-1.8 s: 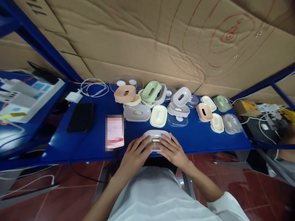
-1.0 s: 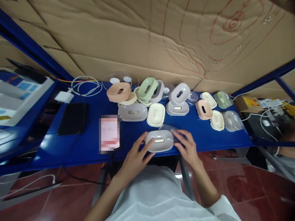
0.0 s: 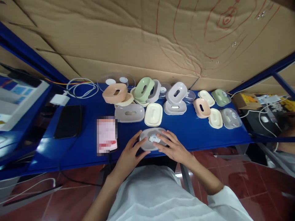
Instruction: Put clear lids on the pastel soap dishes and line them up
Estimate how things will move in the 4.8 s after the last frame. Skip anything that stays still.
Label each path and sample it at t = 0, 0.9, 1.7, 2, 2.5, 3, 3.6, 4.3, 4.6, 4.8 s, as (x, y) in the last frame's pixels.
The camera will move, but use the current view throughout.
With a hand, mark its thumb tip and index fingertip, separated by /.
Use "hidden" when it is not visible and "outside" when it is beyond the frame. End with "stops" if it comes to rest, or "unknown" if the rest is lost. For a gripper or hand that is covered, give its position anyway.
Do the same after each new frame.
grey soap dish: (153, 140) (233, 136) (235, 132) stops
clear lid: (153, 138) (234, 135) (236, 131) stops
peach soap dish: (202, 107) (202, 107) (201, 107) (194, 116) (151, 132) (150, 137) (155, 137) (153, 138) (152, 138) (155, 139)
cream drip tray: (153, 115) (153, 115) (153, 115) (153, 115) (151, 142) hidden hidden hidden hidden hidden
clear lid: (190, 96) (190, 96) (190, 96) (190, 96) (190, 96) (190, 96) (194, 114) (153, 137) stops
left hand: (148, 151)/(147, 138) (149, 149)/(153, 141) (152, 148)/(156, 139) (161, 137)/(159, 126) (143, 146)/(146, 135) (147, 151)/(148, 139) (148, 148)/(150, 137) (148, 146)/(148, 132) stops
right hand: (160, 149)/(153, 145) (226, 140)/(242, 137) (197, 114)/(200, 110) (194, 127)/(193, 120) (165, 140)/(154, 135) (180, 114)/(176, 106) (191, 122)/(194, 113) (157, 150)/(149, 142) (155, 152)/(148, 142) (175, 132)/(178, 119)

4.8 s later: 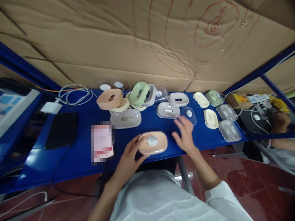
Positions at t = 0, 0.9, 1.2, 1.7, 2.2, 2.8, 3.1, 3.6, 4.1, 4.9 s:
peach soap dish: (153, 143) (206, 108) (192, 103) stops
clear lid: (153, 141) (206, 107) (192, 101) stops
clear lid: (189, 115) (189, 115) (189, 115) (189, 115) (189, 115) (189, 115) (189, 115) (180, 129) (147, 147) (150, 147)
cream drip tray: (201, 99) (201, 99) (201, 99) (206, 100) (155, 138) (145, 143) hidden hidden hidden hidden
lavender-grey soap dish: (178, 99) (178, 99) (178, 99) (178, 99) (178, 99) (156, 129) (145, 138) (151, 145) (150, 148) (151, 148)
left hand: (146, 153)/(144, 137) (155, 153)/(157, 139) (150, 152)/(154, 142) (150, 152)/(156, 145) (151, 151)/(155, 144) (141, 153)/(141, 142) (141, 152)/(144, 142) (145, 155)/(148, 143) (145, 156)/(146, 139) (145, 156)/(145, 142)
right hand: (172, 135)/(174, 121) (202, 113)/(213, 106) (205, 103)/(206, 99) (205, 107)/(206, 106) (172, 138)/(165, 133) (162, 137)/(155, 133) (152, 148)/(145, 143) (185, 138)/(189, 130) (160, 158)/(152, 153) (158, 159)/(150, 152)

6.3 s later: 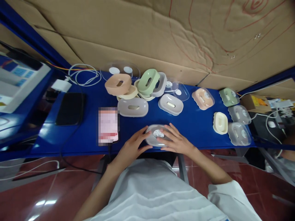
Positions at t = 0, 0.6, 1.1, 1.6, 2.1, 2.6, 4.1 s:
clear lid: (157, 134) (169, 124) (215, 93) stops
lavender-grey soap dish: (157, 136) (168, 126) (214, 95) stops
cream drip tray: (220, 123) (220, 123) (220, 123) (183, 126) (151, 136) (149, 135) hidden
lavender-grey soap dish: (161, 85) (161, 85) (161, 85) (161, 85) (160, 84) (180, 118) (155, 137)
clear lid: (180, 92) (180, 92) (180, 92) (180, 92) (180, 92) (180, 92) (190, 118)
left hand: (150, 146)/(151, 132) (150, 143)/(149, 128) (148, 142)/(151, 134) (153, 145)/(159, 135) (145, 147)/(154, 139) (147, 144)/(151, 141) (147, 146)/(151, 141)
right hand: (161, 148)/(155, 141) (177, 135)/(177, 125) (221, 95)/(221, 94) (186, 142)/(183, 133) (161, 97)/(161, 87) (186, 133)/(184, 126) (203, 122)/(200, 116)

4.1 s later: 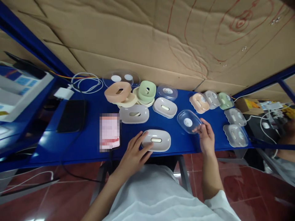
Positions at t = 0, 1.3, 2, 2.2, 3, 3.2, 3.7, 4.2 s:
lavender-grey soap dish: (156, 141) (156, 141) (157, 141) (178, 135) (211, 121) stops
clear lid: (189, 122) (157, 138) (158, 139) (180, 133) (212, 119) stops
grey soap dish: (134, 114) (134, 114) (134, 114) (134, 114) (150, 132) (151, 132) (150, 133) (151, 137)
green soap dish: (147, 91) (147, 91) (147, 91) (147, 91) (147, 91) (147, 91) (146, 91) (165, 114)
left hand: (149, 150)/(153, 145) (150, 150)/(149, 132) (151, 149)/(151, 132) (143, 139)/(140, 125) (147, 143)/(152, 137) (147, 144)/(152, 137) (147, 144)/(151, 137) (149, 148)/(152, 143)
right hand: (201, 125)/(199, 119) (156, 154)/(151, 136) (158, 151)/(155, 137) (180, 144)/(180, 134) (169, 121)/(166, 112) (174, 101)/(170, 97) (147, 102)/(144, 95) (175, 126)/(167, 121)

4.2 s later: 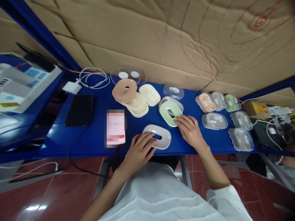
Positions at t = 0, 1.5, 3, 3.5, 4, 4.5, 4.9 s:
grey soap dish: (157, 136) (156, 138) (161, 140) (157, 139) stops
green soap dish: (171, 114) (198, 112) (200, 115) (198, 105) (198, 105) (198, 105) (194, 104)
cream drip tray: (150, 95) (161, 148) hidden hidden hidden hidden hidden
lavender-grey soap dish: (177, 104) (192, 128) (175, 117) stops
clear lid: (173, 91) (173, 91) (173, 91) (171, 92) (160, 137) stops
left hand: (154, 147)/(157, 142) (156, 151)/(159, 142) (155, 150)/(157, 140) (151, 150)/(152, 139) (152, 147)/(151, 130) stops
right hand: (181, 127)/(173, 121) (181, 133)/(179, 125) (192, 123)/(192, 116) (176, 97)/(175, 90) (169, 149)/(165, 142) (167, 144)/(159, 139) (193, 111)/(192, 103)

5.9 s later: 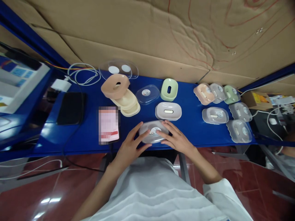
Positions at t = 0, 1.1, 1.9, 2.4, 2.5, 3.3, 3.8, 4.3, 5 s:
grey soap dish: (153, 133) (196, 107) stops
green soap dish: (169, 90) (169, 90) (169, 90) (170, 87) (169, 88) (153, 134) (146, 137) (149, 131) (153, 124)
lavender-grey soap dish: (168, 111) (167, 112) (189, 87) stops
clear lid: (154, 131) (196, 105) stops
clear lid: (147, 94) (147, 94) (147, 94) (147, 94) (147, 94) (147, 94) (148, 104) (150, 126) (152, 121)
cream drip tray: hidden (167, 116) (174, 126) (175, 117) stops
cream drip tray: (131, 110) (136, 115) (145, 129) (157, 134) (156, 135) (154, 144) hidden hidden hidden
left hand: (149, 144)/(150, 130) (147, 131)/(146, 119) (141, 141)/(142, 139) (151, 145)/(150, 142) (149, 145)/(149, 141) (146, 143)/(151, 141) (143, 147)/(147, 144) (143, 142)/(146, 132) (142, 138)/(141, 129)
right hand: (161, 141)/(155, 132) (166, 122)/(163, 115) (172, 137)/(169, 128) (166, 97)/(168, 90) (167, 98)/(167, 94) (163, 142)/(156, 136) (154, 112)/(151, 101) (162, 138)/(157, 129) (161, 131)/(156, 123)

